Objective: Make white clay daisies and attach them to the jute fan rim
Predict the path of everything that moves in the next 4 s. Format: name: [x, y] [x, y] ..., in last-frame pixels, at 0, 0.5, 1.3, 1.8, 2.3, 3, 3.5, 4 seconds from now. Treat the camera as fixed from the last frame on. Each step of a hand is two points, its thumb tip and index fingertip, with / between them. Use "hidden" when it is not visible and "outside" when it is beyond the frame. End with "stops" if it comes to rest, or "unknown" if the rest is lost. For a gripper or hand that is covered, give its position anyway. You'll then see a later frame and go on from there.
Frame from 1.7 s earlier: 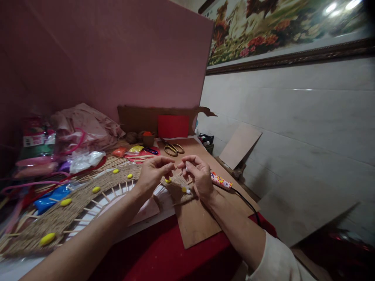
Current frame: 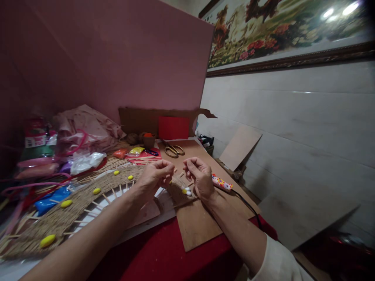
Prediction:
left hand: [177, 164]/[172, 169] [175, 162]/[174, 169] [178, 172]/[176, 168] [179, 170]/[171, 169] [178, 171]/[173, 167] [178, 180]/[177, 177] [179, 188]/[181, 189] [180, 189]/[183, 190]

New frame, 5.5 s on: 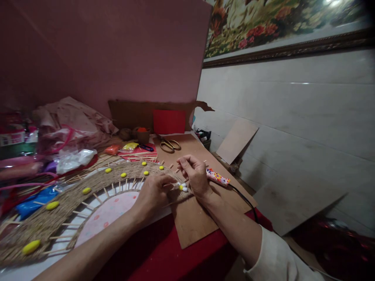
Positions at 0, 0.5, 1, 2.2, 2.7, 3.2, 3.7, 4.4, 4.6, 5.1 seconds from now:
white clay lump: hidden hidden hidden hidden hidden hidden [174, 166] [169, 171] [170, 172] [168, 174]
left hand: [171, 184]/[178, 185] [168, 187]/[177, 188] [169, 196]/[178, 192] [170, 183]/[178, 186] [169, 185]/[179, 188] [166, 188]/[176, 190] [162, 167]/[164, 167] [169, 169]/[169, 171] [170, 171]/[168, 173] [169, 171]/[165, 173]
right hand: [181, 158]/[178, 162] [181, 158]/[177, 162] [180, 158]/[177, 162] [180, 157]/[178, 162] [181, 156]/[178, 162] [179, 160]/[179, 156] [169, 169]/[171, 164] [167, 173]/[166, 171] [167, 174]/[167, 173] [165, 176]/[166, 174]

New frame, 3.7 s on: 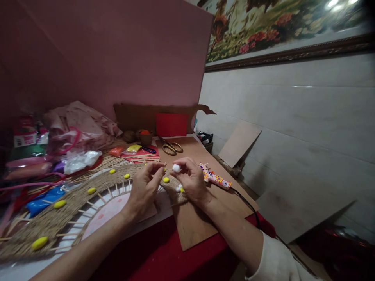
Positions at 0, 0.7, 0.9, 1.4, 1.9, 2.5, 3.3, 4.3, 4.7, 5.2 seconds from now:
white clay lump: [176, 168] [171, 172] [172, 173] [170, 176] [171, 176] [172, 175] hidden hidden [185, 168] [187, 170]
left hand: [164, 168]/[166, 169] [171, 171]/[171, 172] [172, 172]/[170, 174] [171, 173]/[167, 174] [171, 175]/[168, 173] [170, 172]/[168, 170] [167, 170]/[165, 171] [163, 165]/[165, 173] [167, 171]/[164, 175] [164, 166]/[166, 174]
right hand: [171, 171]/[173, 166] [169, 174]/[169, 173] [169, 176]/[169, 175] [167, 178]/[169, 175] [168, 177]/[169, 176] [168, 177]/[167, 171] [179, 163]/[175, 162] [180, 162]/[175, 165] [175, 166]/[174, 169] [179, 163]/[174, 169]

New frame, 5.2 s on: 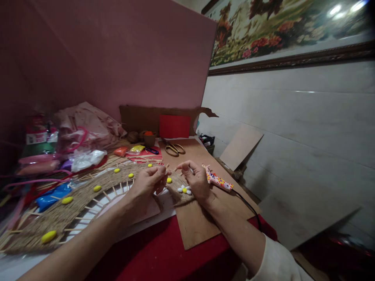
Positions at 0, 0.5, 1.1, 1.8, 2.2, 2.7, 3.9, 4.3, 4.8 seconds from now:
left hand: [169, 166]/[169, 174] [169, 168]/[171, 173] [175, 178]/[173, 172] [171, 178]/[170, 176] [169, 174]/[172, 178] [171, 177]/[172, 173] [175, 185]/[176, 182] [183, 192]/[183, 195] [185, 193]/[182, 196]
right hand: [183, 164]/[178, 169] [182, 164]/[178, 171] [181, 167]/[178, 174] [182, 173]/[179, 178] [181, 171]/[178, 176] [186, 167]/[183, 171] [191, 160]/[188, 165] stops

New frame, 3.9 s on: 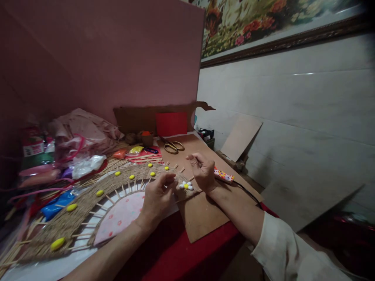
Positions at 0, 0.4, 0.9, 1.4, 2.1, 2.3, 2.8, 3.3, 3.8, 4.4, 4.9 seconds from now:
left hand: [176, 182]/[177, 179] [184, 188]/[184, 191] [186, 189]/[184, 192] [185, 190]/[185, 190] [187, 194]/[187, 189] [189, 197]/[188, 191] [178, 190]/[182, 185] [181, 190]/[184, 186] [181, 190]/[184, 187] [183, 191]/[188, 186] [182, 190]/[187, 185]

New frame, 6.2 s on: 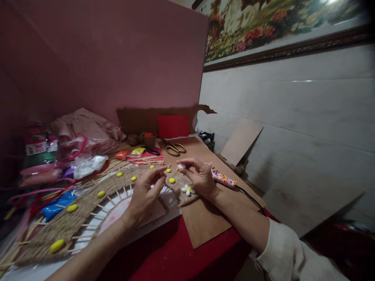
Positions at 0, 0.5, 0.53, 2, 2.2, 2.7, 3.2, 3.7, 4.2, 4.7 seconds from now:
white clay lump: [180, 166] [170, 180] [170, 180] hidden [172, 181] [175, 176] [178, 171] [172, 181] stops
left hand: [166, 177]/[169, 169] [173, 180]/[172, 178] [173, 180]/[172, 178] [172, 180]/[170, 179] [173, 181]/[169, 181] [173, 182]/[169, 182] [168, 174]/[169, 175] [175, 182]/[172, 185] [174, 180]/[174, 189] [174, 179]/[174, 187]
right hand: [181, 170]/[179, 163] [173, 186]/[170, 178] [173, 187]/[170, 179] [173, 184]/[172, 182] [173, 184]/[172, 181] [173, 184]/[171, 184] [179, 171]/[179, 172] [174, 183]/[173, 181] [174, 184]/[173, 178] [173, 185]/[170, 177]

